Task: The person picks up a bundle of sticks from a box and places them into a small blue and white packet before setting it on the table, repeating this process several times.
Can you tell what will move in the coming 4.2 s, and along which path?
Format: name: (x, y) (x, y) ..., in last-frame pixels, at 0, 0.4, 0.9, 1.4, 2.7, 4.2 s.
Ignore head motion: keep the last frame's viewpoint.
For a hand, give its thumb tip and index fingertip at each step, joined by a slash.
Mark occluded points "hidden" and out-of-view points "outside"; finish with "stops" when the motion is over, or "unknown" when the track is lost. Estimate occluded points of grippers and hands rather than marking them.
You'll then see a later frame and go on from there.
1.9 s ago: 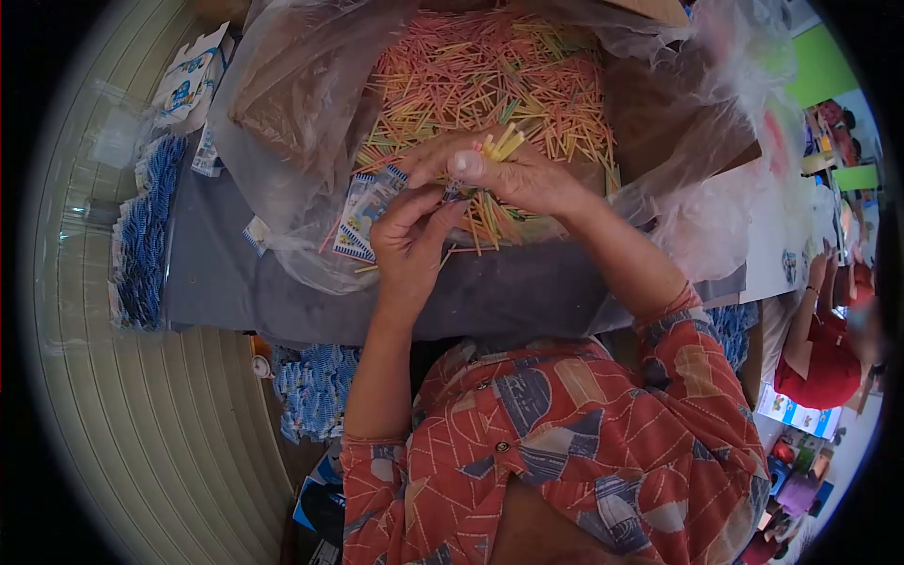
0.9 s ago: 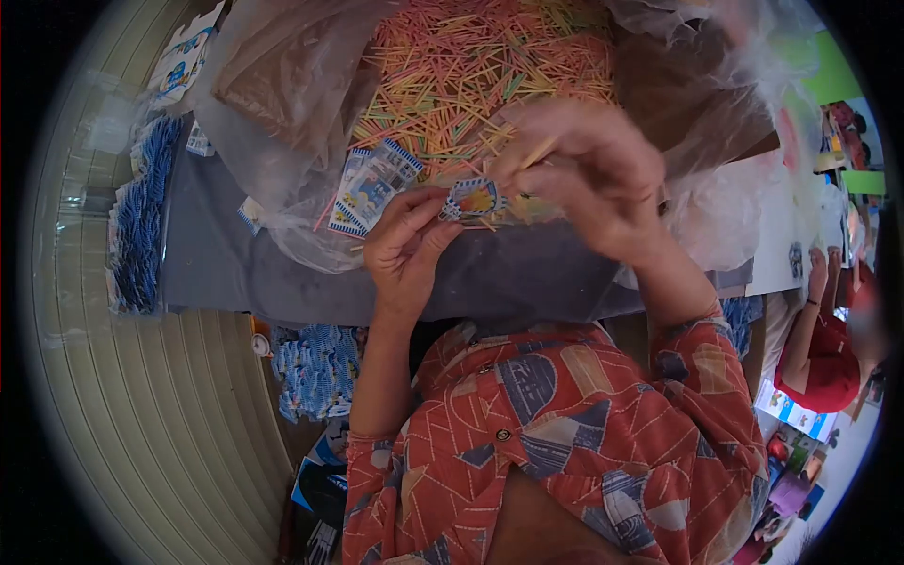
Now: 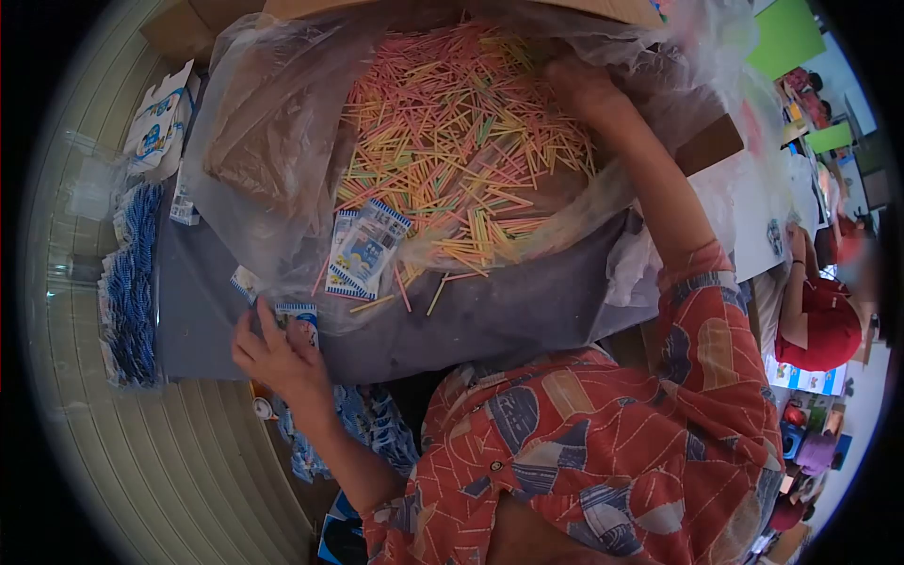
small blue and white packet: (370, 242) (379, 234) (387, 239) (379, 245) (411, 231) (435, 175)
bundle of colored sticks: hidden hidden (496, 103) (538, 89) (441, 186) hidden
left hand: (283, 322)/(270, 304) (387, 272)/(375, 253) (377, 264)/(370, 249) (365, 268)/(360, 261) (423, 247)/(406, 225) (443, 185)/(438, 171)
right hand: (548, 92)/(548, 76) (556, 66)/(555, 54) (488, 112)/(496, 101) (502, 76)/(491, 91) (400, 195)/(376, 203) (448, 179)/(405, 139)

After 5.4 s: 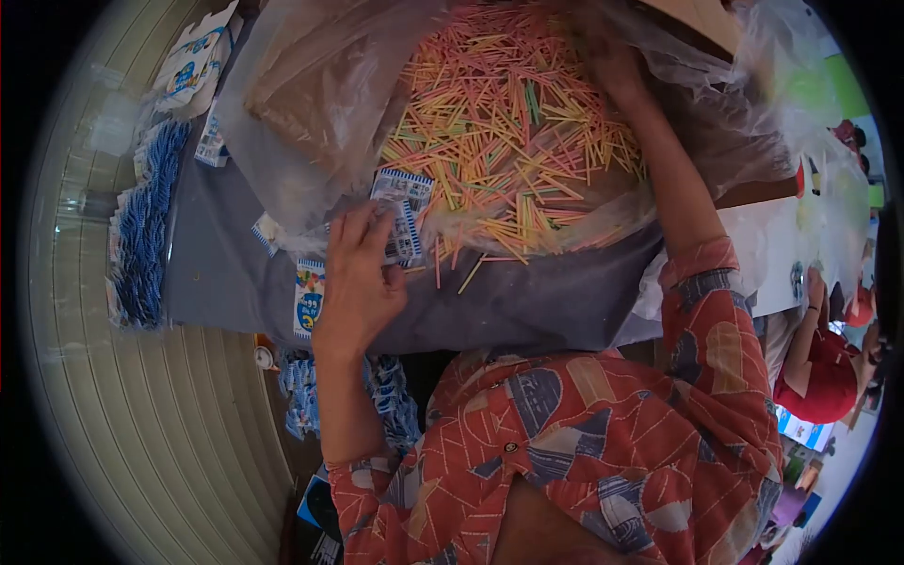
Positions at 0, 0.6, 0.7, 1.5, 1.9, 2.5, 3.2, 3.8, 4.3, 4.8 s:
small blue and white packet: (400, 230) (418, 195) (415, 198) (413, 214) (464, 182) (527, 148) (510, 191) (486, 202) (454, 228) (382, 301)
bundle of colored sticks: hidden hidden hidden (570, 60) (597, 68) hidden hidden hidden hidden hidden
left hand: (394, 266)/(394, 214) (419, 232)/(420, 184) (421, 232)/(418, 186) (397, 231)/(394, 224) (452, 207)/(439, 199) (521, 179)/(509, 159) (501, 211)/(495, 184) (484, 212)/(481, 191) (466, 240)/(458, 226) (375, 287)/(361, 257)
right hand: (586, 34)/(585, 15) (589, 77)/(580, 55) (588, 63)/(581, 42) (535, 50)/(536, 77) (570, 44)/(554, 73) (560, 76)/(495, 85) (520, 176)/(446, 121) (490, 189)/(465, 175) (498, 237)/(476, 224) (597, 79)/(586, 62)

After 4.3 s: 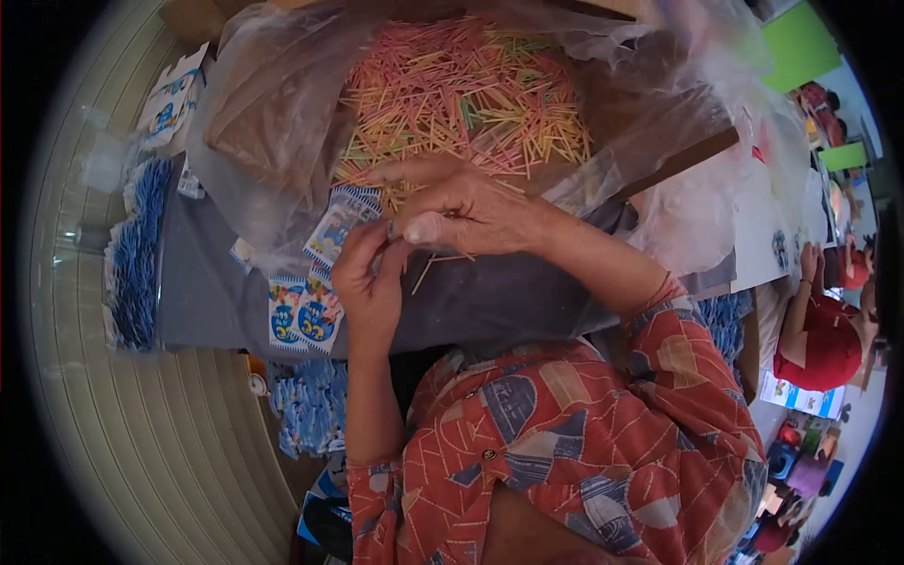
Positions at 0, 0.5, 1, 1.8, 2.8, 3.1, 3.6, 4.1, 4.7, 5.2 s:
small blue and white packet: (394, 230) (339, 304) (319, 317) stops
small blue and white packet: (340, 229) (340, 229) (350, 218) (355, 218) (405, 170) (424, 156) (384, 201) hidden hidden hidden
small blue and white packet: hidden hidden hidden hidden hidden (314, 230) (314, 230) (314, 230) (334, 212) (343, 213)
bundle of colored sticks: hidden hidden hidden (491, 82) (436, 123) hidden hidden hidden hidden hidden
left hand: (402, 239)/(394, 226) (327, 289)/(312, 262) (380, 245)/(367, 232) (365, 251)/(361, 237) (404, 197)/(394, 181) (422, 186)/(416, 167) (373, 218)/(368, 201) (335, 265)/(321, 245) (371, 244)/(363, 230) (367, 233)/(359, 220)
right hand: (413, 226)/(396, 218) (535, 78)/(523, 65) (528, 77)/(522, 58) (447, 91)/(446, 95) (388, 145)/(350, 155) (430, 79)/(370, 79) (428, 84)/(395, 91) (536, 73)/(534, 56) (531, 55)/(529, 57) (464, 99)/(466, 65)

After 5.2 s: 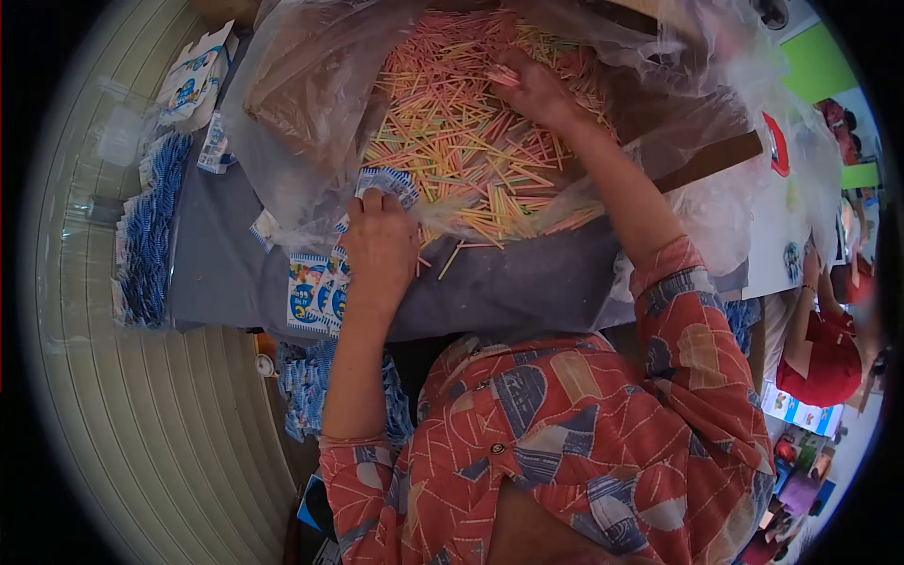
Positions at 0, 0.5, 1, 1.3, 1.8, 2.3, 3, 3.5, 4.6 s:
small blue and white packet: (383, 192) (386, 186) (400, 184) (452, 162) (472, 159) (469, 159) (424, 238) (396, 290) (396, 290)
small blue and white packet: hidden hidden hidden hidden (366, 203) (366, 203) (366, 203) (377, 187) (380, 191)
bundle of colored sticks: (504, 76) (548, 68) (565, 63) (543, 77) (513, 114) (499, 117) hidden hidden hidden
left hand: (398, 216)/(390, 202) (380, 221)/(372, 216) (384, 218)/(380, 212) (439, 199)/(429, 187) (467, 193)/(456, 177) (479, 186)/(467, 165) (403, 248)/(392, 217) (403, 227)/(393, 207) (380, 210)/(379, 207)
right hand: (499, 90)/(501, 56) (519, 65)/(510, 62) (537, 53)/(515, 56) (508, 51)/(450, 73) (487, 91)/(440, 127) (458, 107)/(410, 125) (570, 53)/(571, 51) (552, 51)/(552, 37) (496, 68)/(492, 66)

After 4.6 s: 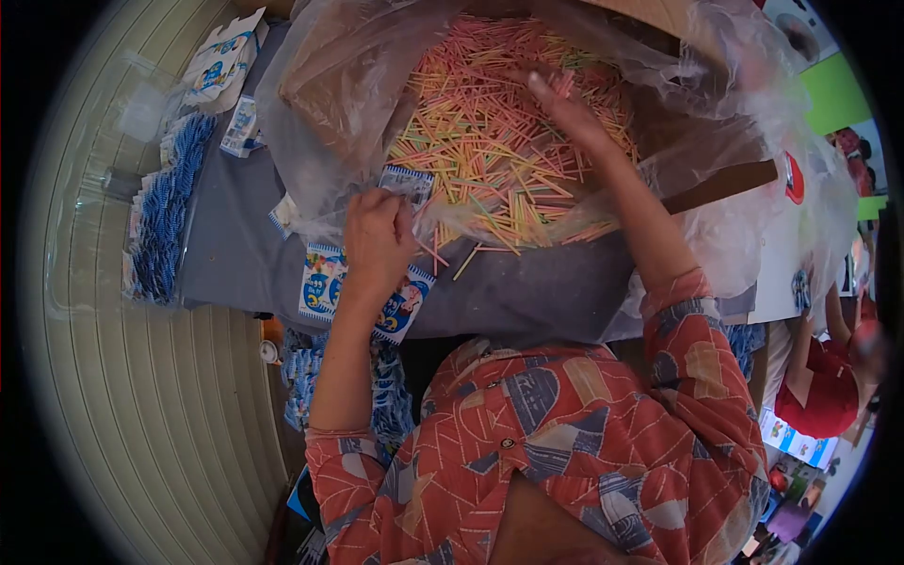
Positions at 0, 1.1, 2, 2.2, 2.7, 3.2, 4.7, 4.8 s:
small blue and white packet: (405, 188) (493, 171) (491, 148) (490, 160) (437, 305) (397, 288) (398, 305) (398, 305)
small blue and white packet: hidden (393, 207) (393, 207) (393, 207) (393, 207) (393, 207) (412, 192) (418, 199)
bundle of colored sticks: (561, 86) (547, 126) hidden hidden hidden hidden hidden hidden
bundle of colored sticks: hidden hidden hidden hidden hidden hidden (578, 105) (560, 111)
left hand: (402, 207)/(401, 204) (487, 193)/(476, 178) (494, 145)/(492, 132) (481, 137)/(468, 112) (425, 314)/(431, 288) (386, 277)/(379, 251) (407, 228)/(403, 227) (402, 229)/(400, 225)
right hand: (525, 77)/(521, 75) (520, 105)/(466, 143) (484, 109)/(461, 84) (493, 163)/(479, 133) (601, 125)/(603, 117) (600, 113)/(597, 79) (540, 97)/(521, 96) (552, 103)/(535, 85)

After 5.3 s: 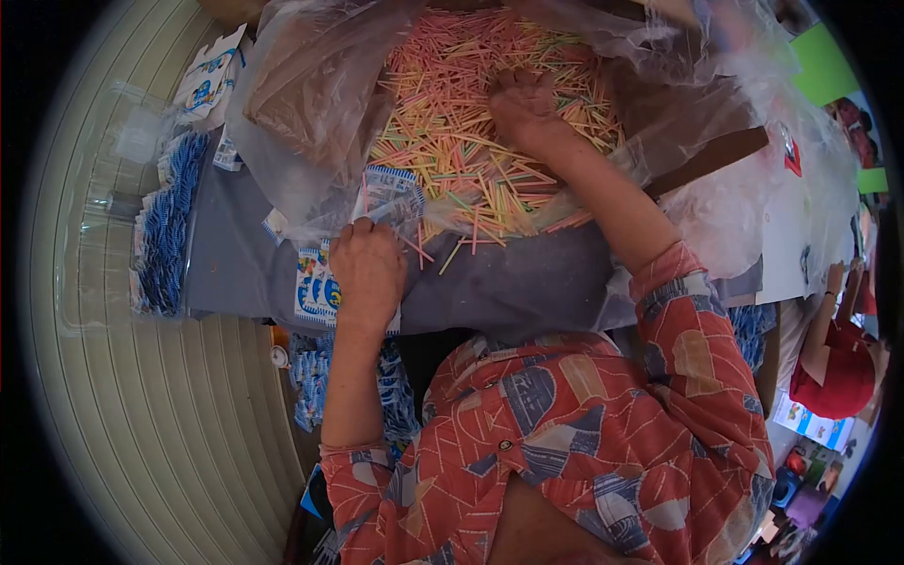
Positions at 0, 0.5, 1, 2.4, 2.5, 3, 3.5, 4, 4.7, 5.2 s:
small blue and white packet: (394, 201) (393, 206) (396, 209) (445, 163) (448, 166) (425, 232) (406, 291) (402, 303) stops
small blue and white packet: hidden hidden hidden (366, 201) (366, 201) (366, 201) (366, 201) (389, 190) (389, 179) (438, 162)
bundle of colored sticks: (555, 73) (576, 52) (565, 77) (479, 139) (484, 126) hidden hidden hidden hidden hidden
bundle of colored sticks: hidden hidden hidden hidden hidden hidden hidden (550, 48) (524, 93) (477, 114)
left hand: (390, 250)/(383, 239) (387, 234)/(383, 230) (387, 232)/(376, 236) (442, 196)/(436, 186) (443, 192)/(440, 181) (433, 222)/(432, 212) (384, 263)/(365, 240) (404, 222)/(395, 216) (387, 224)/(386, 215) (431, 191)/(424, 177)
right hand: (526, 92)/(529, 84) (543, 52)/(531, 55) (544, 70)/(510, 93) (419, 168)/(388, 137) (430, 116)/(394, 91) (414, 210)/(389, 187) (573, 118)/(560, 105) (547, 73)/(537, 54) (497, 89)/(498, 82) (430, 110)/(390, 123)

